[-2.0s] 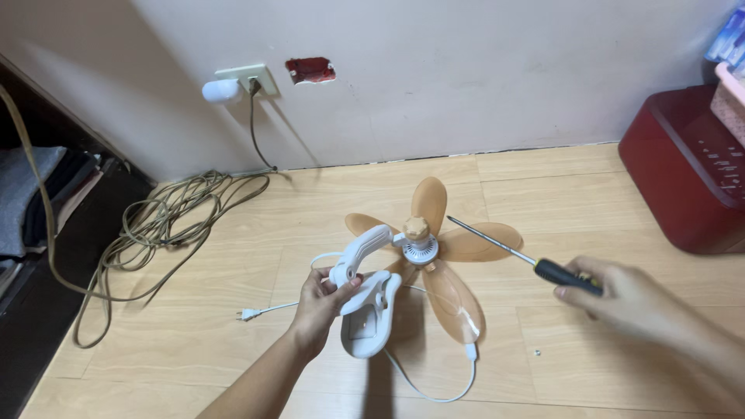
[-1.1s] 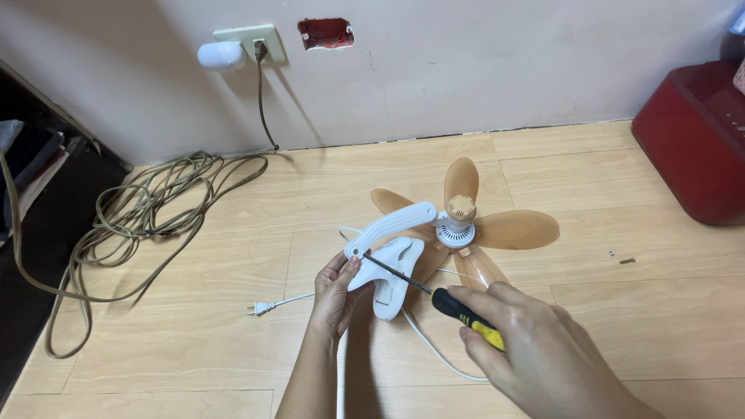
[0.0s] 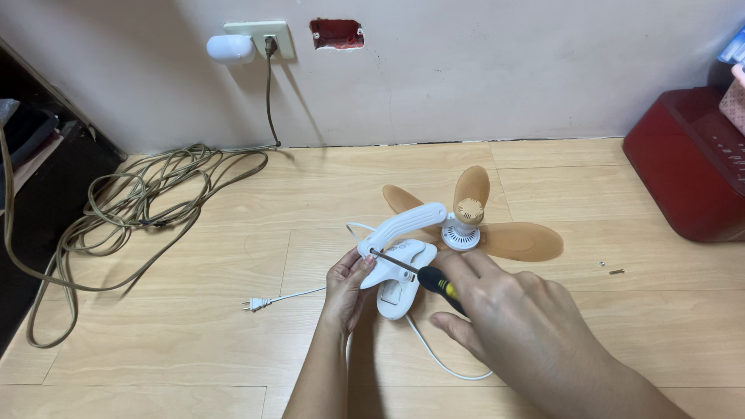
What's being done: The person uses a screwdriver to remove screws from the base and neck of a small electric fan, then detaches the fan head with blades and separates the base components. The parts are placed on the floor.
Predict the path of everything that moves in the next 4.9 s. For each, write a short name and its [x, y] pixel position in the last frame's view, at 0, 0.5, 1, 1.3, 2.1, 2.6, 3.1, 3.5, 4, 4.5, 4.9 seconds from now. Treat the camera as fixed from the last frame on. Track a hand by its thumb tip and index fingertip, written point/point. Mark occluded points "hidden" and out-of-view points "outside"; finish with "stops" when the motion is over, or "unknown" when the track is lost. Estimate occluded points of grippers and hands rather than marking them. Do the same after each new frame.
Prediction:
black and yellow screwdriver: [424, 276] [427, 271] [428, 268] [433, 272] [439, 260] [426, 258] [441, 266] [457, 299] [459, 286] [464, 290] [462, 292]
right hand: [442, 318]/[451, 256] [438, 291]/[464, 243] [452, 291]/[453, 234] [466, 291]/[479, 264] [472, 272]/[495, 239] [474, 263]/[482, 240] [500, 291]/[497, 261] [545, 319]/[519, 314] [506, 328]/[508, 285] [487, 315]/[478, 291] [501, 284]/[490, 309]

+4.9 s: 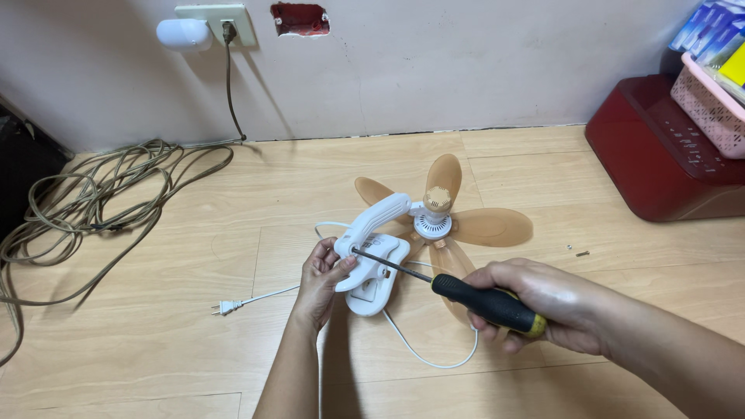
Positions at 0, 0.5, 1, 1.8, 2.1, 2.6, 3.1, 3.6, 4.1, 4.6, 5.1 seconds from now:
black and yellow screwdriver: [439, 284] [447, 299] [455, 283] [455, 286] [458, 285] [457, 285] [464, 277] [480, 271] [458, 318] [458, 314] [458, 312]
small metal bolt: [354, 249] [358, 250] [355, 249] [357, 246] [359, 245] [360, 245] [361, 245] [363, 241] stops
right hand: [477, 274]/[467, 299] [465, 310]/[454, 308] [479, 308]/[497, 296] [469, 294]/[474, 307] [466, 309]/[479, 298] [468, 307]/[470, 264] [465, 295]/[477, 280] [495, 286]/[495, 270] [442, 298]/[423, 299] [446, 303]/[424, 285] [440, 302]/[423, 285]

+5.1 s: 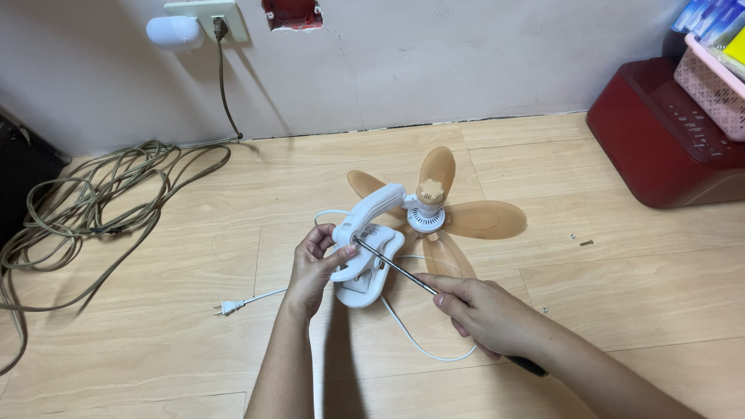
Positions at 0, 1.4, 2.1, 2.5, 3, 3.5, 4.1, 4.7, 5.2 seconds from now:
black and yellow screwdriver: [454, 306] [547, 230] [392, 234] [551, 271] [514, 262] [456, 300] [448, 309] [453, 301] [431, 322]
fan head with tan blades and white neck: [426, 216] [421, 221] [414, 226] [403, 224] [408, 221] [421, 213] [430, 210] stops
white fan clip base: [364, 267] [369, 260] [362, 272] [359, 275] [362, 275] [368, 285] [384, 283] [380, 287] [373, 296]
left hand: [356, 249]/[341, 235] [348, 211]/[353, 214] [348, 218]/[350, 222] [349, 222]/[350, 222] [352, 224]/[353, 227] [370, 233]/[365, 232] [371, 224]/[370, 233] [371, 233]/[370, 239] [366, 242]/[363, 242]
right hand: [436, 296]/[419, 279] [431, 228]/[448, 221] [397, 233]/[399, 236] [400, 249]/[421, 238] [392, 247]/[403, 238] [384, 235]/[388, 229] [393, 237]/[407, 246] [392, 246]/[399, 239] [387, 250]/[390, 258]

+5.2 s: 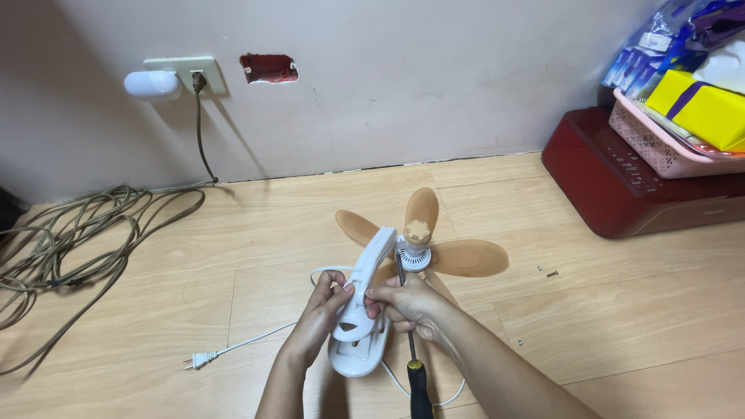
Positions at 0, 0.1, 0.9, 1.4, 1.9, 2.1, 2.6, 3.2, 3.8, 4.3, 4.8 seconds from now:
black and yellow screwdriver: [414, 362] [417, 356] [433, 335] [444, 321] [432, 371] [384, 297] [467, 338] [558, 383] [543, 338] [538, 335] [533, 330]
white fan clip base: [357, 339] [354, 341] [357, 354] [356, 356] [360, 355] [355, 355] [355, 352] [349, 345] stops
small metal bolt: hidden hidden hidden hidden hidden hidden [372, 314] [509, 329] [522, 353] [516, 347] [516, 356]
left hand: [349, 285]/[346, 285] [350, 287]/[348, 284] [359, 294]/[369, 286] [355, 290]/[362, 280] [355, 290]/[362, 286] [352, 291]/[361, 290] [353, 295]/[359, 281] [333, 285]/[339, 284] [328, 279]/[338, 285] [324, 292]/[328, 291] [291, 308]/[289, 303]
right hand: [369, 292]/[373, 299] [365, 299]/[368, 297] [370, 318]/[366, 307] [377, 315]/[371, 305] [362, 307]/[370, 319] [364, 308]/[371, 315] [376, 318]/[380, 311] [513, 337]/[522, 338] [528, 347]/[528, 346] [522, 344]/[531, 340] [518, 337]/[538, 329]

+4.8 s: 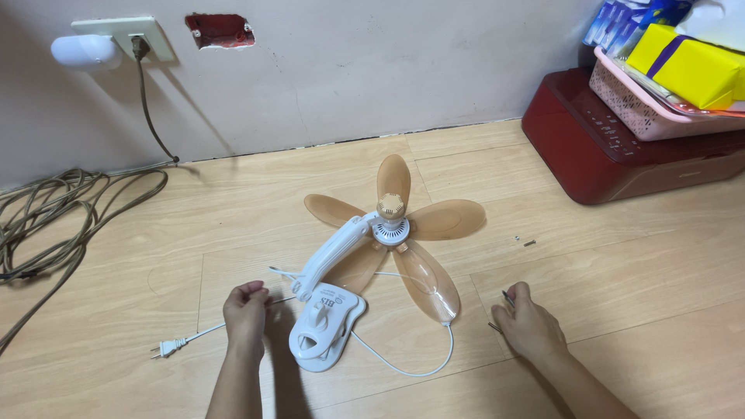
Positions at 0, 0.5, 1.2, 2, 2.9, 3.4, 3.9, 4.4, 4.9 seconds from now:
black and yellow screwdriver: [510, 300] [502, 308] [483, 385] [491, 362] [583, 312] stops
fan head with tan blades and white neck: [391, 228] [391, 228] [391, 228] [398, 224] [387, 170] [517, 38] [508, 70] [510, 83] [507, 79]
white fan clip base: [325, 326] [325, 326] [279, 364] [264, 347] stops
left hand: [263, 290]/[262, 285] [268, 274]/[263, 261] [271, 358]/[260, 340] [421, 240]/[375, 218] [400, 161]/[382, 163] [556, 40]/[460, 50] [620, 45]/[515, 47] [588, 61]/[521, 46] [579, 67]/[521, 58]
right hand: [496, 308]/[515, 299] [496, 326]/[507, 306] [396, 356]/[405, 337] [485, 275]/[487, 283] [482, 211]/[486, 200] outside outside outside outside

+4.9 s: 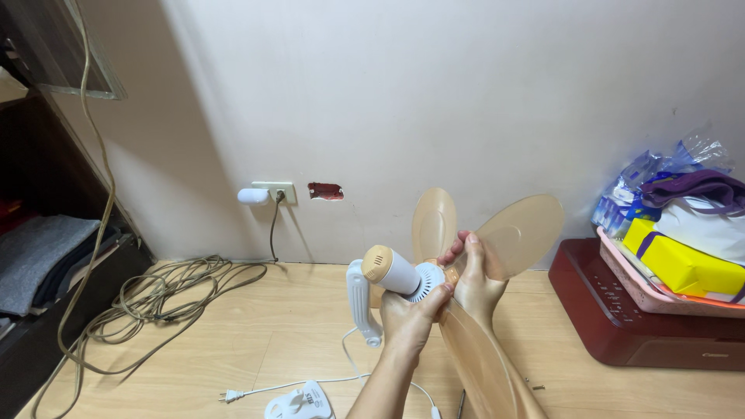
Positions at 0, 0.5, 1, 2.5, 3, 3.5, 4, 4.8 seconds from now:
fan head with tan blades and white neck: [426, 282] [424, 283] [424, 285] [399, 289] [412, 291] [412, 296] [412, 309] [422, 258]
left hand: [447, 285]/[437, 272] [446, 285]/[437, 278] [444, 286]/[438, 281] [427, 309]/[407, 273] [438, 313]/[420, 278] [442, 320]/[426, 283] [439, 335]/[417, 279] [330, 294]/[359, 292]
right hand: [474, 233]/[460, 236] [465, 230]/[454, 236] [464, 234]/[457, 238] [421, 318]/[430, 283] [441, 317]/[453, 299] [450, 315]/[457, 299] [459, 332]/[461, 306] [464, 276]/[462, 226]

